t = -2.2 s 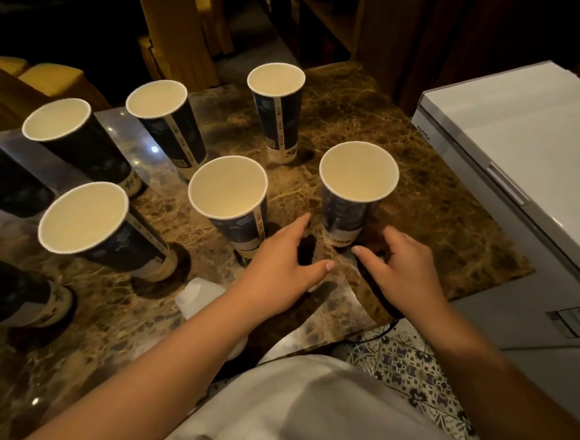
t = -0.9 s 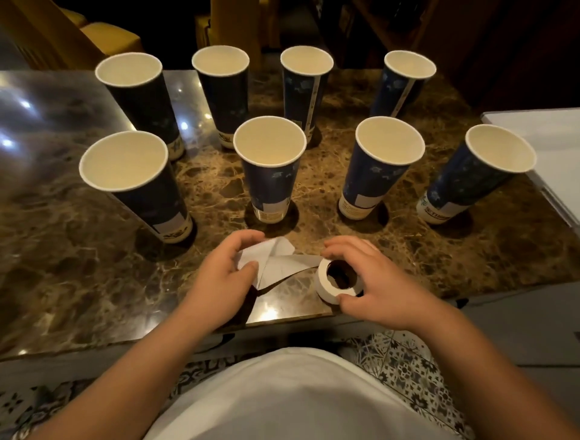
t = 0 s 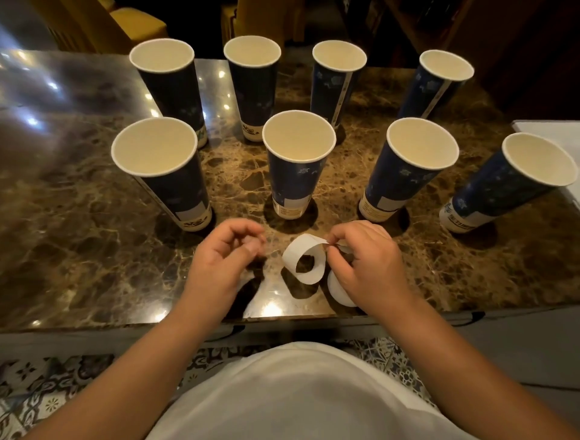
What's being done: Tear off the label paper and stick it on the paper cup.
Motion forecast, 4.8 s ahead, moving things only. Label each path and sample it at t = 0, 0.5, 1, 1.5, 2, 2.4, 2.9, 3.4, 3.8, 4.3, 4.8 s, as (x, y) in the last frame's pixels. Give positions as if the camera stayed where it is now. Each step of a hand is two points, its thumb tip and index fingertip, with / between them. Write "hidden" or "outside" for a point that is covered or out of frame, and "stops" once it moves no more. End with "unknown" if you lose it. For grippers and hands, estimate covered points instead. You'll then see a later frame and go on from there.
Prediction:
white label roll with backing strip: (339, 283) (350, 280) (340, 279) (355, 272) (355, 274) (356, 275) (359, 279) (363, 292) (330, 283) stops
small white label: hidden hidden hidden hidden hidden hidden (387, 272) (377, 262) (320, 269) (241, 256) (197, 199)
left hand: (261, 245)/(269, 230) (298, 268)/(309, 262) (321, 280)/(337, 281) (336, 283)/(350, 287) (344, 295)/(355, 301) (351, 299)/(368, 304) (341, 285)/(359, 288) (340, 257)/(342, 289) (312, 262)/(315, 274) (252, 264)/(254, 247) (173, 88)/(126, 19)
right hand: (329, 242)/(329, 242) (361, 252)/(348, 235) (327, 283)/(333, 279) (350, 281)/(350, 287) (347, 291)/(354, 294) (355, 295)/(363, 308) (389, 285)/(385, 296) (395, 270)/(396, 257) (345, 284)/(339, 254) (248, 240)/(245, 234) (203, 182)/(219, 163)

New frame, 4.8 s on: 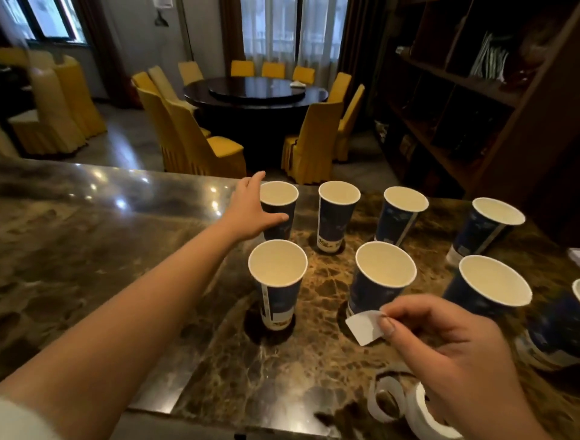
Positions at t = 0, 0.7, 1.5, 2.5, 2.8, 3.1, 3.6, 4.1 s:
blue paper cup: (278, 209) (348, 167) (382, 243) (294, 156) (269, 196) (267, 211) stops
small white label: (365, 327) (398, 208) (428, 259) (298, 176) (270, 217) (268, 234) (269, 235) hidden
left hand: (284, 216)/(262, 173) (361, 126)/(343, 102) (431, 267)/(368, 203) (298, 182)/(286, 141) (270, 209)/(257, 184) (269, 229)/(255, 202) (252, 217)/(236, 191) (391, 396)/(398, 370)
right hand: (368, 315)/(372, 301) (409, 214)/(406, 204) (417, 250)/(425, 243) (303, 165)/(305, 149) (281, 204)/(281, 185) (278, 219)/(273, 204) (300, 208)/(300, 194) (408, 387)/(397, 356)

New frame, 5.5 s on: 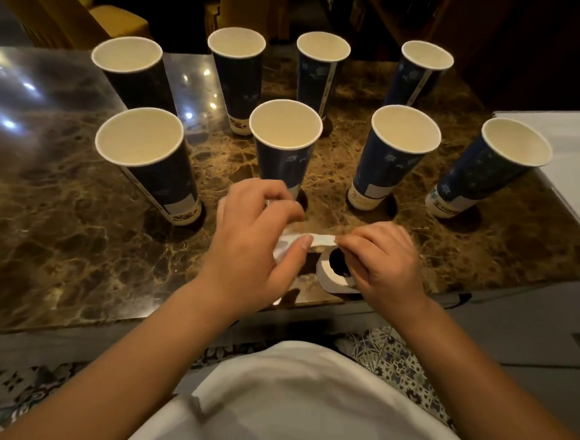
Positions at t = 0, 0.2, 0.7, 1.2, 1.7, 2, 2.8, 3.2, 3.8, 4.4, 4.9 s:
white label roll with backing strip: (338, 269) (337, 268) (336, 270) (331, 267) (337, 264) (342, 265) (341, 263) (345, 265) (339, 255) (347, 251) (347, 251)
small white label: hidden hidden hidden hidden hidden hidden hidden (354, 258) (329, 256) (304, 239) (293, 181)
left hand: (306, 232)/(298, 216) (317, 241)/(319, 214) (312, 255)/(317, 259) (317, 255)/(329, 259) (324, 258)/(336, 259) (322, 261)/(333, 262) (335, 261)/(346, 263) (318, 272)/(335, 276) (335, 229)/(340, 273) (311, 257)/(317, 247) (304, 202)/(306, 187)
right hand: (345, 241)/(343, 235) (349, 240)/(346, 235) (333, 240)/(331, 232) (320, 255)/(326, 251) (339, 257)/(337, 265) (348, 257)/(347, 268) (337, 258)/(339, 260) (354, 240)/(349, 248) (327, 265)/(339, 259) (323, 234)/(319, 213) (310, 172)/(299, 174)

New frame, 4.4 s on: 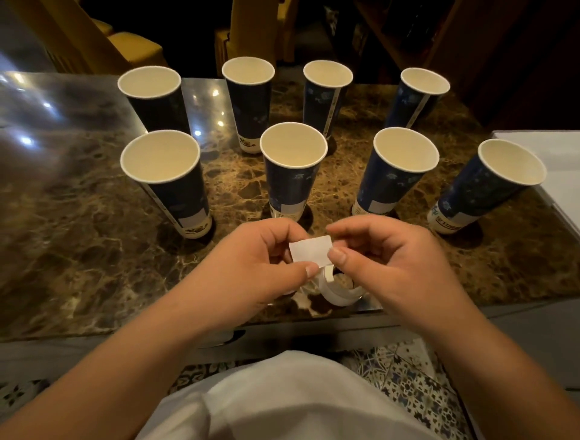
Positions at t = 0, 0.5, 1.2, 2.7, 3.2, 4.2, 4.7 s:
blue paper cup: (249, 103) (249, 103) (253, 104) outside outside (245, 48) (244, 105)
small white label: (311, 251) (301, 202) (363, 86) outside outside (246, 85) (246, 131)
left hand: (318, 269)/(323, 259) (311, 217)/(313, 203) (277, 99)/(257, 57) (350, 2)/outside outside (255, 25)/outside (247, 94)/(229, 65)
right hand: (328, 247)/(325, 227) (318, 190)/(307, 192) (362, 78)/(374, 67) outside outside (250, 48)/outside (249, 107)/(250, 73)

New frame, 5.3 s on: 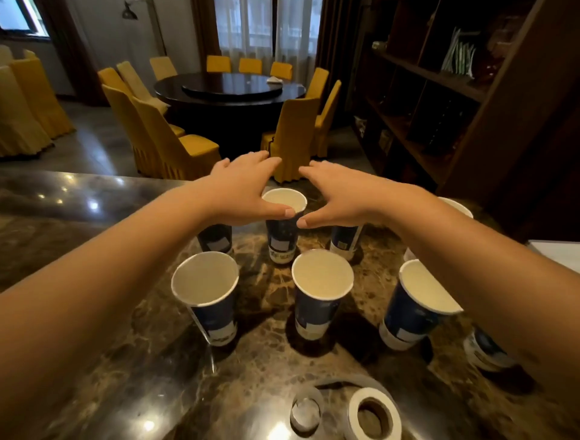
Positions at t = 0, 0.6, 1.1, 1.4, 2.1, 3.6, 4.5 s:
white label roll with backing strip: (372, 416) (372, 416) (356, 430) (360, 434) (364, 427) (376, 437) (389, 431)
left hand: (296, 208)/(282, 153) (337, 414)/(330, 365) (309, 412)/(324, 391) (322, 425)/(315, 369) (338, 413)/(348, 404) (370, 413)/(380, 429) (371, 407)/(380, 427)
right hand: (295, 222)/(297, 163) (338, 417)/(339, 357) (336, 389)/(334, 379) (351, 387)/(350, 378) (377, 408)/(364, 395) (375, 419)/(379, 414) (407, 409)/(403, 417)

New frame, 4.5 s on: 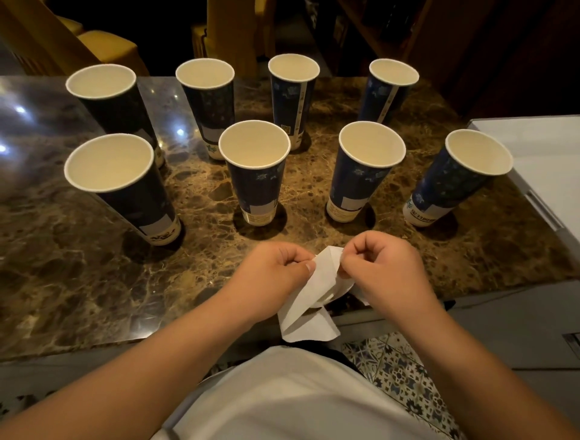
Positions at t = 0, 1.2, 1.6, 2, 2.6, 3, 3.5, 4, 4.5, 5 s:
blue paper cup: (293, 97) (293, 97) (293, 97) (293, 97) (293, 97) (293, 97) (291, 93) outside outside outside
white label roll with backing strip: (333, 281) (316, 281) (314, 274) (314, 274) (314, 274) (314, 274) hidden hidden hidden hidden
small white label: hidden (331, 231) (293, 240) (302, 239) (311, 131) (326, 22) (330, 25) outside outside outside
left hand: (314, 262)/(321, 276) (296, 229)/(297, 249) (293, 248)/(293, 264) (309, 248)/(311, 247) (303, 137)/(307, 138) (285, 15)/(285, 1) (301, 97)/(287, 57) outside outside outside
right hand: (345, 258)/(341, 264) (343, 245)/(338, 241) (312, 273)/(308, 261) (307, 233)/(302, 229) (306, 139)/(301, 127) (337, 23)/(334, 21) (341, 21)/(339, 25) outside outside outside

